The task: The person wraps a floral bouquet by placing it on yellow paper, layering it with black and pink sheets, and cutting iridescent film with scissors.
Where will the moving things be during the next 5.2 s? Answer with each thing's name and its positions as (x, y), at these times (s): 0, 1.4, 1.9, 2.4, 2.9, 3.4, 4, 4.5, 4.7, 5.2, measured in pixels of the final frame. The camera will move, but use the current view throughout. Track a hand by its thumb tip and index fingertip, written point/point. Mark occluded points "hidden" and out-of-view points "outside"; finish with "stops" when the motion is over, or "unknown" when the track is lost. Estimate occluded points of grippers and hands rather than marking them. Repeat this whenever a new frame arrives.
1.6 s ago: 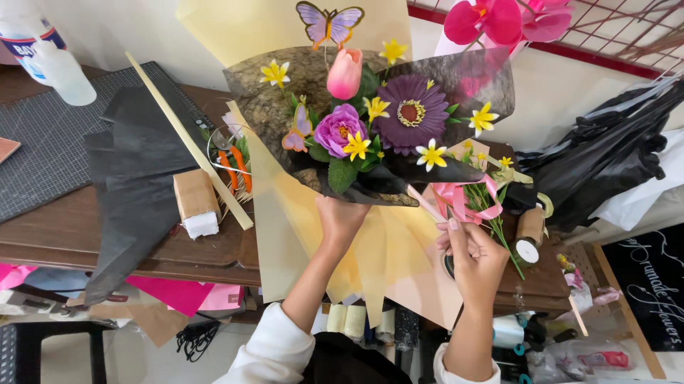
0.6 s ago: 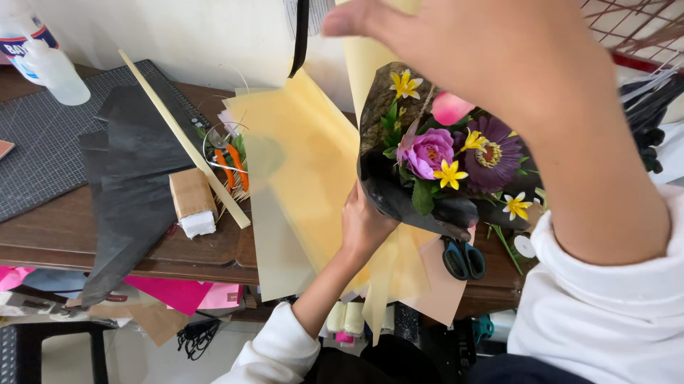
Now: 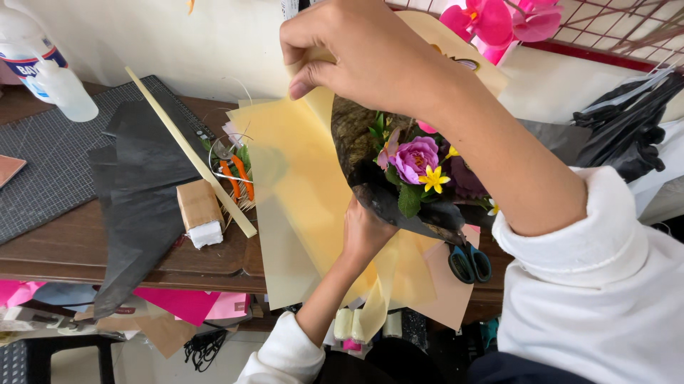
flower bouquet wrapped in black and yellow paper: (417, 165) (390, 159) (390, 168) (392, 169) (485, 204) (548, 242) (522, 212) (518, 193) stops
strip of clear tape: hidden hidden hidden hidden hidden hidden (429, 166) (486, 243) (485, 248) (483, 251)
left hand: (404, 218)/(376, 186) (383, 240)/(360, 219) (387, 243)/(367, 226) (385, 245)/(364, 230) (421, 273)/(403, 236) (473, 284)/(466, 255) (465, 259)/(462, 239) (462, 243)/(459, 233) stops
right hand: (299, 80)/(318, 88) (464, 22)/(466, 34) (407, 70)/(417, 82) (411, 76)/(421, 76) (596, 106)/(580, 102) (452, 183)/(453, 179) (430, 168)/(437, 176) (498, 254)/(493, 263) (499, 259)/(494, 265) (492, 265)/(490, 268)

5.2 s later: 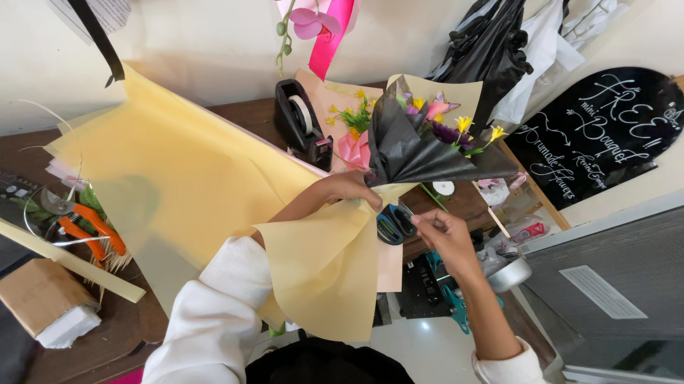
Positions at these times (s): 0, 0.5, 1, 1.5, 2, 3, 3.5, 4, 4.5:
flower bouquet wrapped in black and yellow paper: (422, 144) (424, 143) (490, 184) (507, 196) (506, 185) (407, 114) (362, 95) (390, 95) (426, 117)
strip of clear tape: (404, 212) (388, 204) (359, 177) (325, 145) (323, 145) hidden hidden (424, 223) (375, 198)
left hand: (385, 215)/(383, 199) (386, 215)/(385, 201) (421, 262)/(424, 247) (455, 299)/(440, 299) (454, 292)/(454, 282) (378, 246)/(379, 210) (355, 241)/(364, 194) (358, 209)/(333, 171) (358, 171)/(341, 147)
right hand: (416, 224)/(414, 227) (396, 204)/(393, 208) (402, 200)/(393, 185) (335, 164)/(329, 149) (328, 156)/(327, 151) (438, 178)/(434, 164) (471, 197)/(470, 195) (457, 254)/(456, 251) (387, 207)/(383, 204)

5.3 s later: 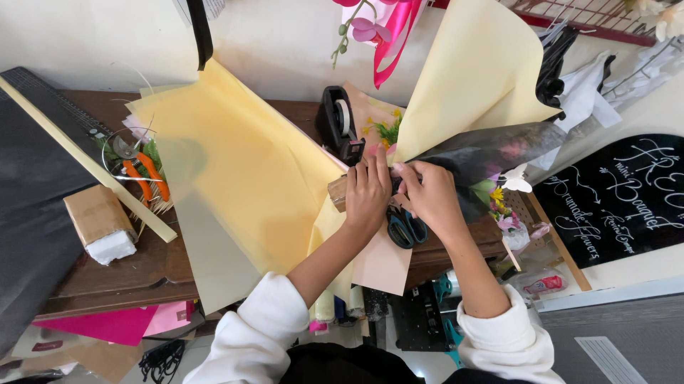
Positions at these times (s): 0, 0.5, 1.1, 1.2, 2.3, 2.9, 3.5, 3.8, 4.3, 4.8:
flower bouquet wrapped in black and yellow paper: (465, 155) (475, 162) (486, 176) (486, 186) (375, 175) (363, 187) (349, 181) (341, 179) (343, 166) (318, 164)
left hand: (379, 172)/(380, 151) (378, 179)/(380, 152) (409, 243)/(377, 169) (418, 263)/(386, 177) (304, 218)/(308, 223) (246, 164)/(250, 174) (259, 119)/(247, 103) (263, 117)/(242, 121) (226, 152)/(222, 190) (176, 170)/(162, 171)
right hand: (400, 174)/(394, 186) (407, 178)/(391, 172) (396, 230)/(415, 222) (401, 236)/(411, 223) (329, 236)/(338, 218) (329, 251)/(339, 231) (358, 251)/(360, 236) (363, 249)/(368, 233) (351, 233)/(372, 197) (322, 232)/(349, 203)

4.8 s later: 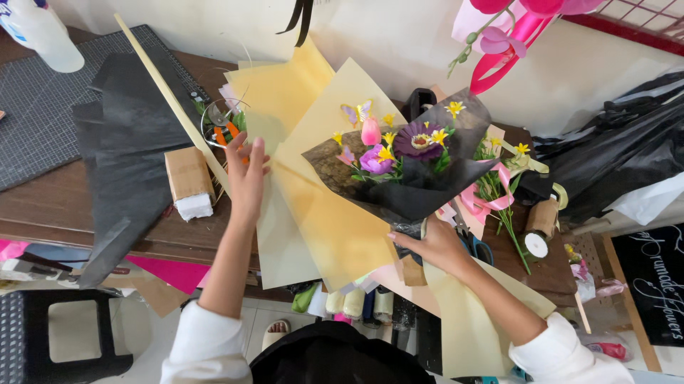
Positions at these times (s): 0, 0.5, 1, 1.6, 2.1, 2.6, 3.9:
flower bouquet wrapped in black and yellow paper: (398, 169) (327, 160) (258, 151) (140, 152) (193, 152) (274, 158) (291, 145)
translucent yellow wrapping sheets: (310, 187) (310, 187) (310, 187) (319, 165) (318, 174) (280, 267) (280, 267)
pale pink translucent wrapping sheet: hidden hidden hidden hidden hidden (374, 168) (431, 144)
left hand: (266, 149)/(250, 146) (346, 214)/(332, 211) (299, 217)/(271, 201) (207, 224)/(182, 216) (236, 224)/(222, 215) (306, 213)/(275, 201) (308, 192)/(245, 177)
right hand: (387, 240)/(418, 214) (320, 236)/(341, 214) (381, 214)/(395, 206) (368, 209)/(379, 206) (406, 203)/(407, 198) (388, 217)/(387, 213) (492, 127)/(501, 130)

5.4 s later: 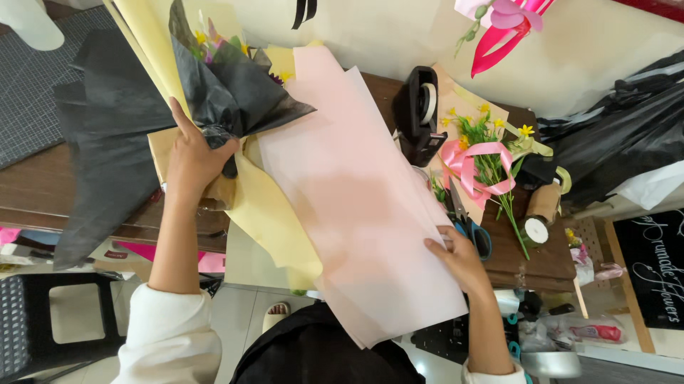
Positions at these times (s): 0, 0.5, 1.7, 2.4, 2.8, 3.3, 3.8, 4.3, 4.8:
flower bouquet wrapped in black and yellow paper: (224, 96) (178, 78) (256, 132) (256, 133) (253, 135) (161, 135) (273, 126) (274, 125) (264, 134)
pale pink translucent wrapping sheet: (363, 213) (347, 186) (220, 263) stops
pink wrapping sheet: (317, 69) (317, 69) (390, 172) (394, 196) (438, 170) (298, 206) stops
iridescent film sheet: hidden hidden hidden hidden hidden (308, 166) (323, 208) (349, 143) (354, 174)
left hand: (237, 150)/(171, 108) (186, 153)/(128, 109) (251, 208)/(290, 200) (256, 217)/(292, 207) (257, 208)/(289, 202) (181, 238)/(227, 202) (273, 211)/(258, 180) (282, 202)/(269, 185) (272, 187)/(252, 181)
right hand: (431, 245)/(434, 235) (413, 224)/(418, 215) (421, 188)/(431, 208) (417, 177)/(407, 174) (454, 124)/(446, 110) (242, 171)/(259, 176) (341, 183)/(361, 182) (383, 160)/(388, 152) (398, 182)/(402, 175)

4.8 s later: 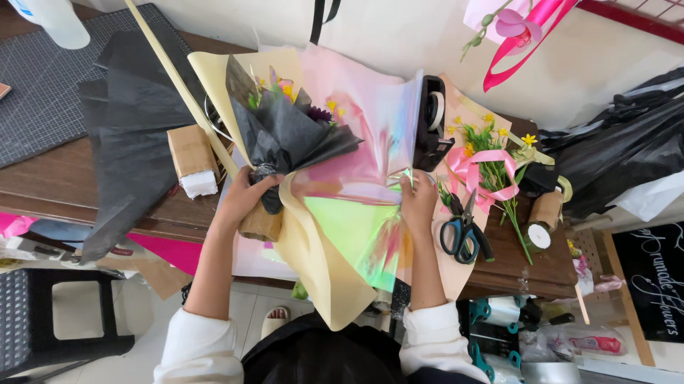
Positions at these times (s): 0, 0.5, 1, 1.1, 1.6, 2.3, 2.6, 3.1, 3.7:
iridescent film sheet: (363, 176) (375, 182) (374, 180) (374, 183) (382, 188) (387, 191) (398, 201) (486, 195) (517, 188)
left hand: (288, 184)/(267, 178) (273, 188)/(232, 156) (421, 369)/(427, 328) (417, 327)/(417, 303) (324, 227)/(311, 204) (333, 229)/(325, 209) (373, 246)/(364, 224) (460, 309)/(474, 270) (465, 285)/(450, 252)
right hand: (406, 184)/(410, 178) (429, 197)/(446, 179) (334, 282)/(337, 263) (338, 288)/(340, 257) (357, 288)/(353, 280) (415, 277)/(416, 284) (478, 253)/(475, 254) (575, 250)/(582, 245) (641, 212)/(634, 217)

